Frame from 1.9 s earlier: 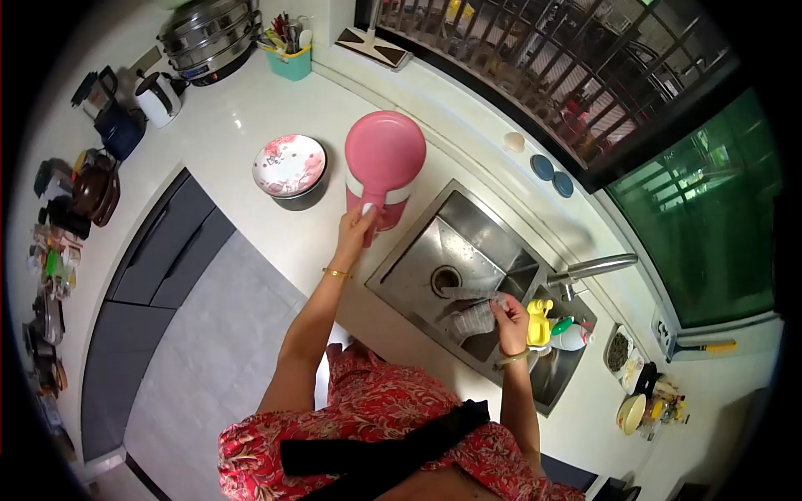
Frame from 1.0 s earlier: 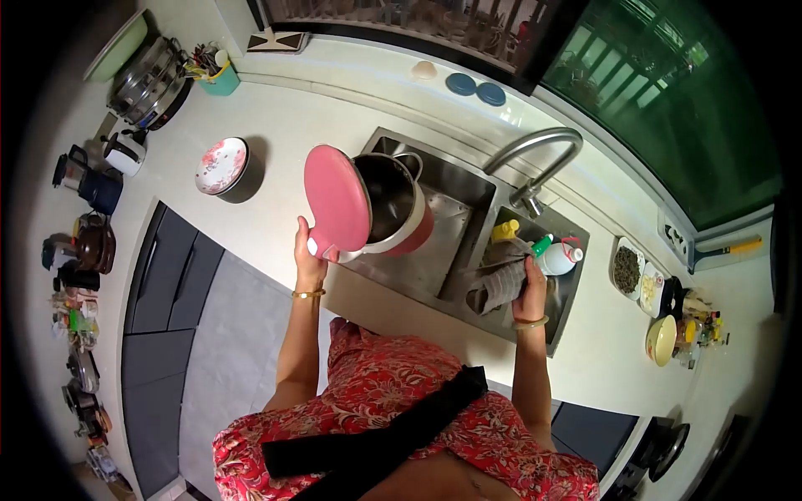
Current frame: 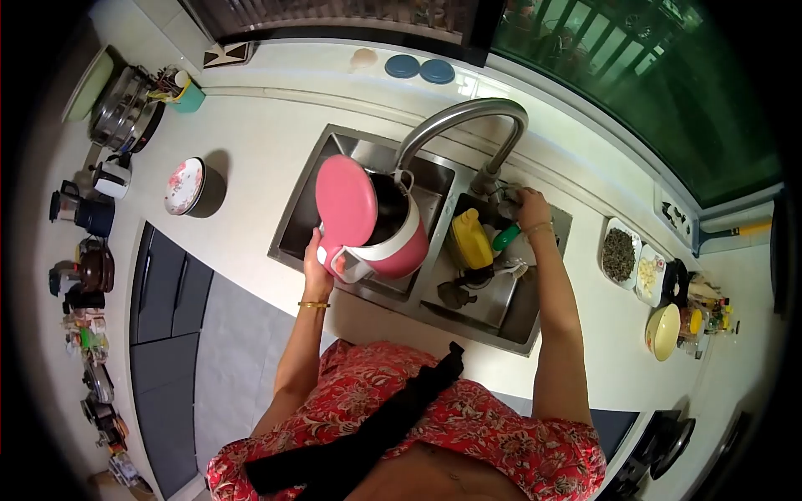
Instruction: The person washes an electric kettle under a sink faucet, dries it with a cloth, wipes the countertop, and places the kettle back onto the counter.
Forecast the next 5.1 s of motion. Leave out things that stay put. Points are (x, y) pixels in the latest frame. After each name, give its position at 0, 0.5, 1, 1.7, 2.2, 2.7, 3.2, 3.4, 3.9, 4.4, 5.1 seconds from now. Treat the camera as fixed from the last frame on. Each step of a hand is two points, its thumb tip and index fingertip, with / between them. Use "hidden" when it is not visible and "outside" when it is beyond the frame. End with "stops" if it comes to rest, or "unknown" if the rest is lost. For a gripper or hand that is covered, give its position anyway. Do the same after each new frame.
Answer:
pink electric kettle: (376, 228) (387, 217) (388, 213) (381, 216) (382, 214) (385, 209) (383, 211) (381, 211) (377, 214) (375, 220) (368, 219)
grey dishcloth: (508, 202) (572, 273) (560, 323) (536, 320) (492, 327) (490, 335) (485, 337) (481, 339) (479, 342) (478, 340) (483, 348)
left hand: (314, 231)/(335, 234) (325, 224)/(339, 227) (326, 225)/(343, 234) (323, 230)/(339, 231) (324, 228)/(342, 233) (331, 223)/(343, 230) (325, 227)/(339, 232) (334, 230)/(339, 231) (325, 231)/(337, 233) (321, 233)/(338, 236) (315, 239)/(335, 242)
right hand: (523, 206)/(518, 192) (591, 275)/(592, 272) (549, 327)/(566, 321) (546, 317)/(546, 310) (502, 333)/(500, 323) (474, 353)/(481, 342) (475, 353)/(484, 337) (467, 370)/(478, 350) (468, 371)/(478, 352) (478, 350)/(481, 343) (450, 306)/(443, 297)

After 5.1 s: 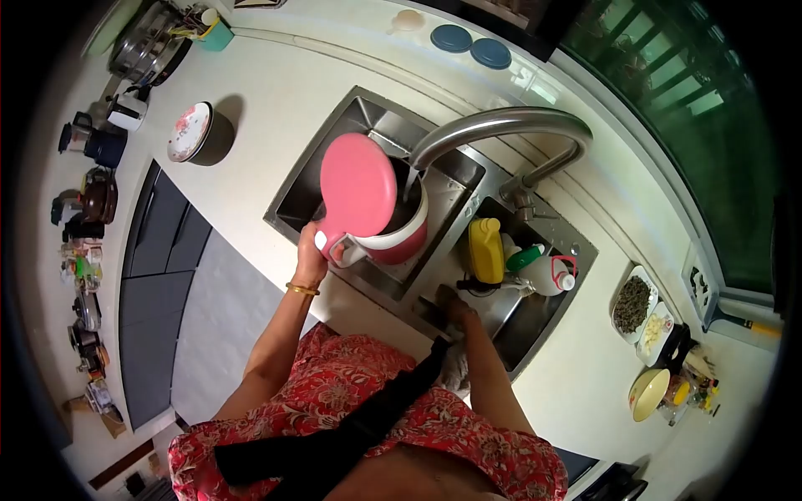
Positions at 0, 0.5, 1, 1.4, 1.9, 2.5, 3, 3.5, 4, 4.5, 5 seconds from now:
pink electric kettle: (378, 208) (378, 217) (354, 199) (365, 205) (382, 216) (376, 215) (382, 219) (386, 222) (376, 217) (377, 215) (370, 225)
small grey scouring pad: (445, 298) (435, 236) (399, 202) (410, 191) hidden hidden hidden hidden (416, 221) (408, 226) (419, 221)
left hand: (313, 220)/(335, 227) (320, 222)/(342, 236) (303, 197)/(323, 211) (307, 192)/(324, 202) (335, 203)/(353, 216) (332, 207)/(348, 223) (338, 210)/(347, 224) (333, 206)/(345, 224) (326, 209)/(335, 224) (327, 207)/(340, 221) (322, 208)/(329, 218)
right hand: (448, 307)/(444, 296) (437, 258)/(442, 243) (395, 204)/(403, 202) (414, 191)/(419, 186) (398, 217)/(404, 199) (382, 234)/(387, 228) (414, 215)/(388, 211) (409, 249)/(409, 245) (422, 239)/(429, 239) (421, 232)/(423, 233) (405, 188)/(410, 191)

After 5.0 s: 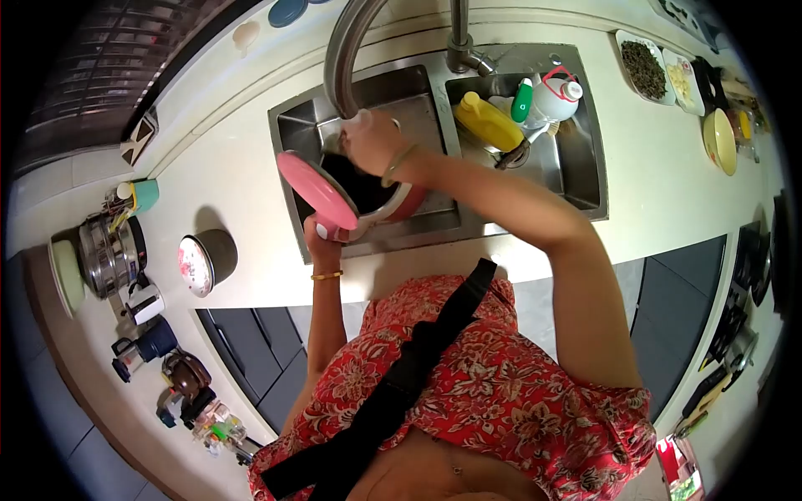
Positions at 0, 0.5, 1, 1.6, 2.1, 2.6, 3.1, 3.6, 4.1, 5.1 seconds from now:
pink electric kettle: (356, 190) (359, 188) (344, 184) (335, 181) (315, 239) (304, 220) (311, 200) (324, 225) (319, 211) (314, 185)
small grey scouring pad: (382, 150) (386, 137) (390, 124) (490, 56) (435, 147) hidden hidden hidden hidden hidden
left hand: (310, 215)/(322, 216) (322, 214)/(342, 221) (308, 219)/(331, 220) (299, 223)/(322, 222) (283, 284)/(280, 277) (271, 279)/(279, 275) (272, 249)/(291, 247) (267, 262)/(270, 253) (254, 261)/(268, 253) (276, 229)/(292, 225)
right hand: (344, 140)/(351, 138) (373, 166)/(373, 164) (397, 120)/(398, 106) (486, 45)/(498, 44) (440, 139)/(431, 128) (352, 169)/(342, 160) (358, 161)/(354, 140) (341, 161)/(326, 155) (376, 155)/(360, 165) (375, 159)/(372, 147)

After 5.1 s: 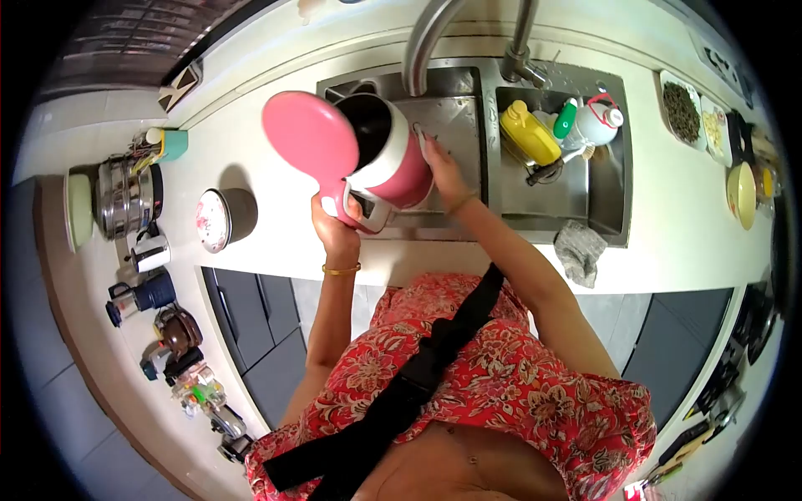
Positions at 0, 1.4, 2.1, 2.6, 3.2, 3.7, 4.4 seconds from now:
pink electric kettle: (366, 157) (367, 197) (352, 187) (341, 186) (327, 185) (324, 217) (322, 235)
small grey scouring pad: hidden hidden (452, 199) (456, 155) hidden hidden hidden
left hand: (321, 192)/(338, 191) (386, 157)/(367, 179) (385, 152)/(351, 176) (299, 185)/(312, 206) (256, 234)/(296, 219) (261, 274)/(287, 250) (257, 295)/(296, 274)
right hand: (429, 145)/(426, 134) (396, 160)/(400, 154) (443, 183)/(458, 185) (448, 150)/(456, 141) (464, 232)/(464, 224) (454, 201)/(457, 202) (436, 174)/(438, 164)

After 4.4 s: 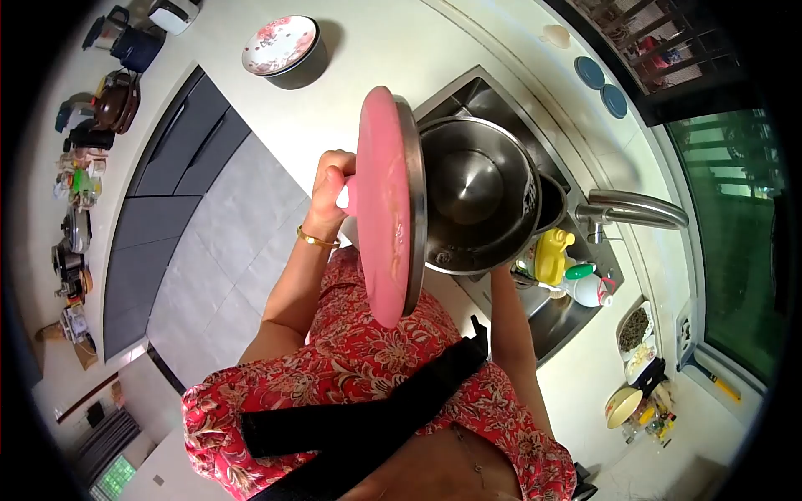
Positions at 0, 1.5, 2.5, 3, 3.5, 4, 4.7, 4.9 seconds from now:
pink electric kettle: (451, 198) (513, 194) (512, 190) (510, 196) (507, 196) (496, 204) (504, 208) (504, 208)
small grey scouring pad: hidden (605, 230) (580, 212) (564, 202) (557, 213) (549, 224) hidden hidden
left hand: (330, 174)/(363, 188) (472, 160)/(479, 177) (477, 158)/(475, 182) (476, 163)/(477, 189) (475, 173)/(471, 195) (465, 180)/(453, 201) (474, 183)/(462, 201) (478, 196)/(460, 205)
right hand: (486, 218)/(491, 213) (599, 234)/(610, 228) (536, 226)/(533, 225) (572, 196)/(561, 183) (535, 210)/(533, 191) (539, 213)/(539, 210) (505, 204)/(512, 188) (506, 206)/(511, 189)

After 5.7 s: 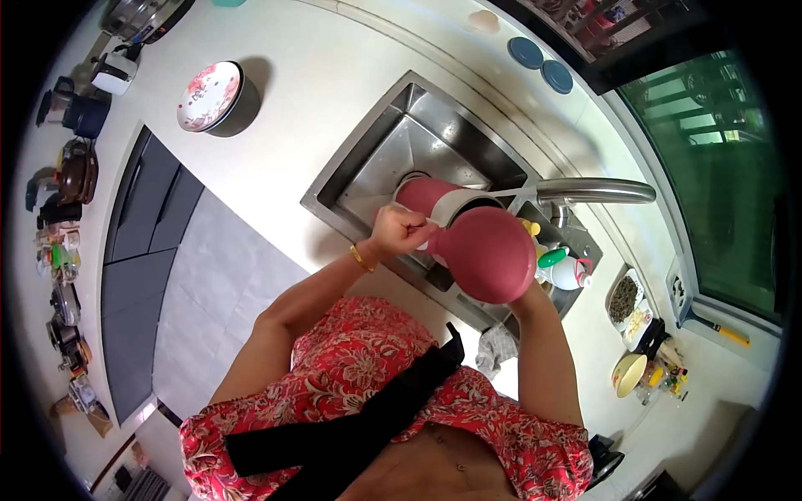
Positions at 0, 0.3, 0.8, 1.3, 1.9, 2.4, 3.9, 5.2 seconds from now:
pink electric kettle: (460, 225) (461, 225) (462, 208) (454, 202) (454, 224) (437, 201) (460, 222) (472, 227)
left hand: (431, 227)/(417, 235) (435, 235)/(419, 240) (436, 221)/(415, 224) (421, 211)/(408, 218) (416, 210)/(399, 221) (393, 183)/(388, 201) (421, 217)/(409, 227) (436, 220)/(419, 228)
right hand: (481, 256)/(476, 242) (480, 244)/(472, 235) (489, 240)/(481, 233) (469, 234)/(461, 223) (453, 241)/(449, 228) (459, 223)/(459, 213) (492, 241)/(482, 225) (496, 270)/(495, 245)

